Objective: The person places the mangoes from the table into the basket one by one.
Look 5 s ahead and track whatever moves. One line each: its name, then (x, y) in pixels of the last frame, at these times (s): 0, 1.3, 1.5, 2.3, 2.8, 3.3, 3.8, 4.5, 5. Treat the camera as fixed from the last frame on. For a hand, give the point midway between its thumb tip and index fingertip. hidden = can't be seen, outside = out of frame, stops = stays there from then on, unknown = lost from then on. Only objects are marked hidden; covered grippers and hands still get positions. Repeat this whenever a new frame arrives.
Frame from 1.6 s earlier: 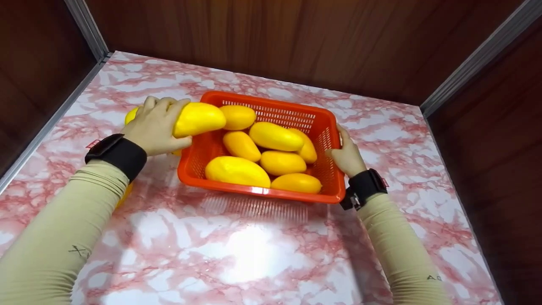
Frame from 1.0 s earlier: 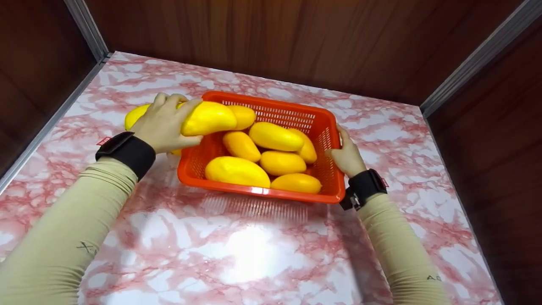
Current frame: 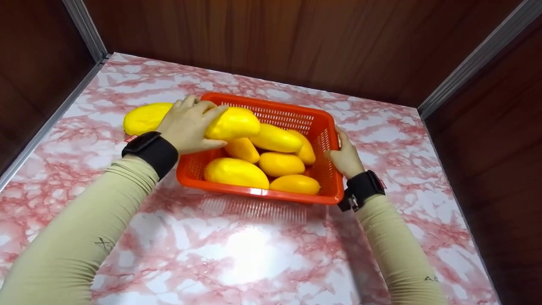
large yellow mango: (226, 123) (234, 135) (235, 137) stops
left hand: (231, 122) (240, 134) (241, 136) (237, 135) (222, 133) (209, 131) (196, 127) (166, 138) (144, 155)

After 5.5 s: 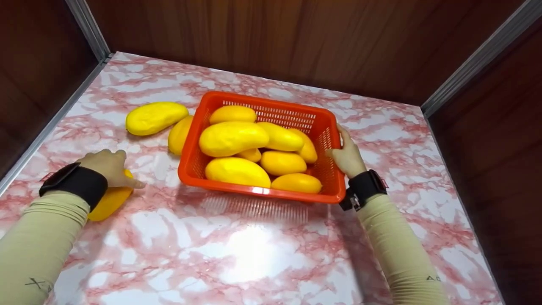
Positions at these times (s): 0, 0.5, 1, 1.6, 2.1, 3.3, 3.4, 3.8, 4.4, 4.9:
small orange-yellow mango: (110, 197) (110, 197) (113, 194) (116, 191) (121, 185) (136, 157) (136, 155) (141, 146) (161, 138) (185, 144)
left hand: (137, 173) (133, 181) (132, 184) (130, 184) (134, 176) (151, 156) (152, 154) (152, 140) (171, 133) (196, 139)

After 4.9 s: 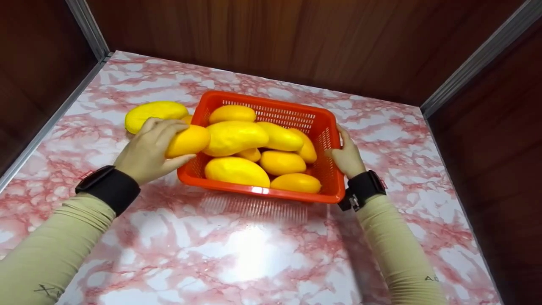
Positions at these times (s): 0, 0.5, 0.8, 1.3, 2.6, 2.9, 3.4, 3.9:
small orange-yellow mango: (185, 142) (202, 149) (210, 154) (216, 161) (218, 163) stops
left hand: (195, 139) (211, 147) (220, 152) (227, 159) (229, 161) (229, 161) (226, 163) (222, 162)

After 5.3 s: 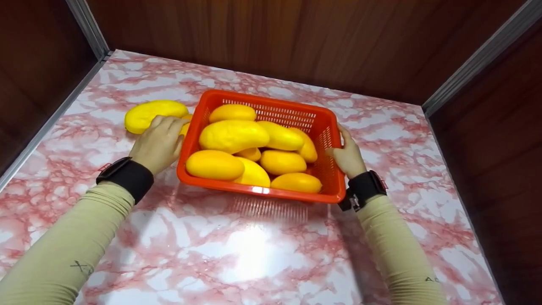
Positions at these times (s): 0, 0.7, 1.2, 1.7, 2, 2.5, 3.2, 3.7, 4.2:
small orange-yellow mango: (183, 130) (183, 130) (182, 127) (180, 125) (181, 125) (184, 125) (181, 125) (176, 119) (172, 109)
left hand: (190, 125) (187, 123) (189, 120) (187, 124) (188, 123) (182, 118) (179, 125) (181, 120) (176, 109)

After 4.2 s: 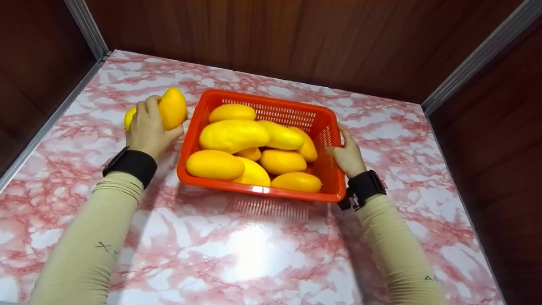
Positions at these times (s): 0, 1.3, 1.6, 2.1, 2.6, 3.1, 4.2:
small orange-yellow mango: (172, 109) (208, 116) (220, 122) (238, 130) (249, 137) (250, 140) (268, 151)
left hand: (175, 109) (212, 113) (224, 119) (242, 128) (253, 132) (255, 136) (270, 150)

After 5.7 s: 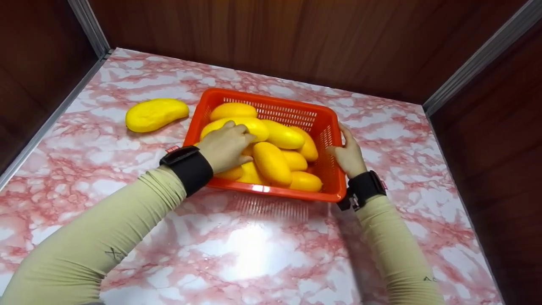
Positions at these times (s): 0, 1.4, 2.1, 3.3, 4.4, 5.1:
left hand: (257, 148) (196, 110) (177, 116) (160, 118) stops

